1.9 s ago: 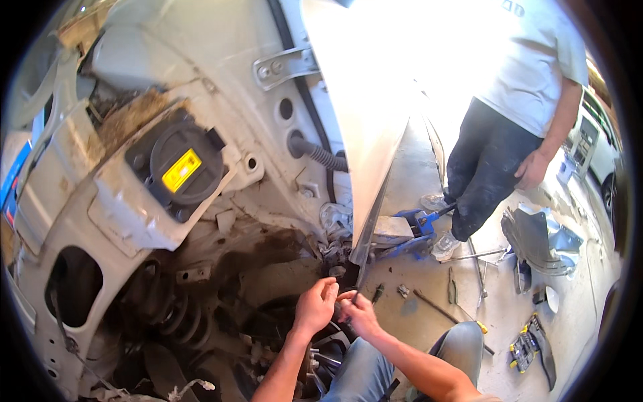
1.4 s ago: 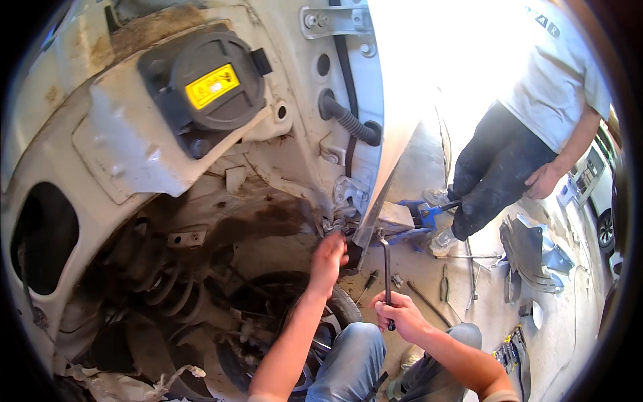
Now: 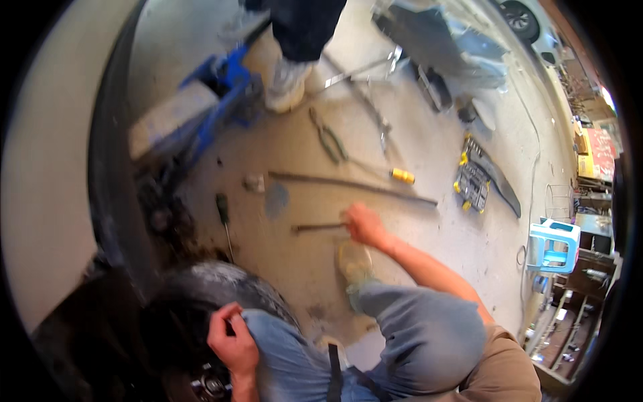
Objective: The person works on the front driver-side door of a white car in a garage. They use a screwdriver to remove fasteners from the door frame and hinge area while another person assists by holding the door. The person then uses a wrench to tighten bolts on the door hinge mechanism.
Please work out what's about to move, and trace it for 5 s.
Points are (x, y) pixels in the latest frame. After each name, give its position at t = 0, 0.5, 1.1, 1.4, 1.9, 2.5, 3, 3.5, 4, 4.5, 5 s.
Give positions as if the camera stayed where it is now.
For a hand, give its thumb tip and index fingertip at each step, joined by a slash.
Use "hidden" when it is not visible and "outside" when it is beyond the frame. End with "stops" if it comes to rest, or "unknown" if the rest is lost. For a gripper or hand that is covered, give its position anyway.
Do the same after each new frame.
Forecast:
long steel pry bar: (357, 185) (357, 185) (356, 182) (345, 197) (413, 264) outside outside outside outside (176, 399) (198, 306)
left hand: (233, 316)/(234, 309) (232, 314)/(234, 306) (239, 313)/(240, 304) (245, 300)/(244, 291) (241, 293)/(239, 280) outside outside outside outside outside (129, 284)/(146, 291)
right hand: (345, 223)/(343, 217) (402, 273)/(405, 274) (384, 194)/(376, 183) (378, 202)/(378, 202) (275, 292)/(280, 304) outside outside outside outside (230, 371)/(226, 357) (281, 318)/(295, 311)

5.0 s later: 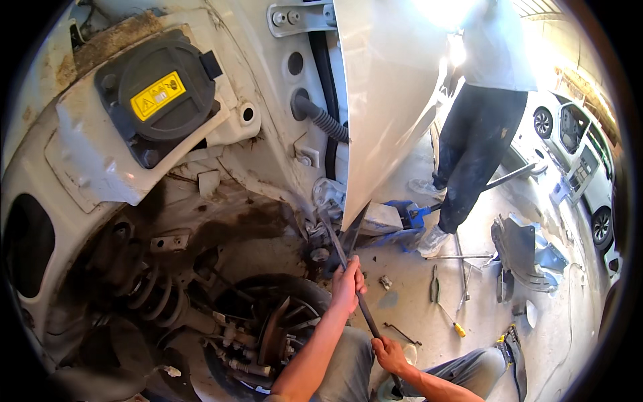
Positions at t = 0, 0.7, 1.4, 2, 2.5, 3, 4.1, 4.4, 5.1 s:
long steel pry bar: (359, 296) (353, 291) (353, 292) (350, 296) (352, 302) (348, 294) (351, 280) (355, 282) (345, 295)
left hand: (356, 257)/(357, 267) (353, 251)/(350, 263) (351, 256)/(350, 266) (347, 267)/(348, 276) (349, 261)/(347, 272) (352, 271)/(357, 274) (352, 257)/(363, 278) (350, 256)/(361, 278) (341, 279)/(355, 289)
right hand: (374, 339)/(376, 347) (358, 338)/(362, 345) (363, 338)/(368, 349) (363, 339)/(366, 349) (357, 345)/(363, 355) (361, 350)/(367, 360) (367, 341)/(361, 357) (364, 340)/(361, 354) (363, 347)/(362, 359)

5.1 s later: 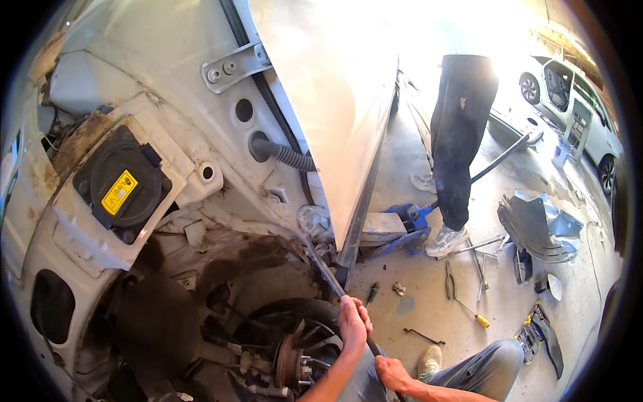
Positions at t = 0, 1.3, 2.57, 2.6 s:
long steel pry bar: (353, 312) (350, 317) (369, 327) (376, 327)
left hand: (344, 298)/(360, 305) (340, 302)/(358, 313) (364, 311)/(373, 322) (377, 316)/(381, 325)
right hand: (379, 359)/(381, 370) (375, 361)/(378, 373) (401, 345)/(408, 341) (409, 345)/(415, 341)

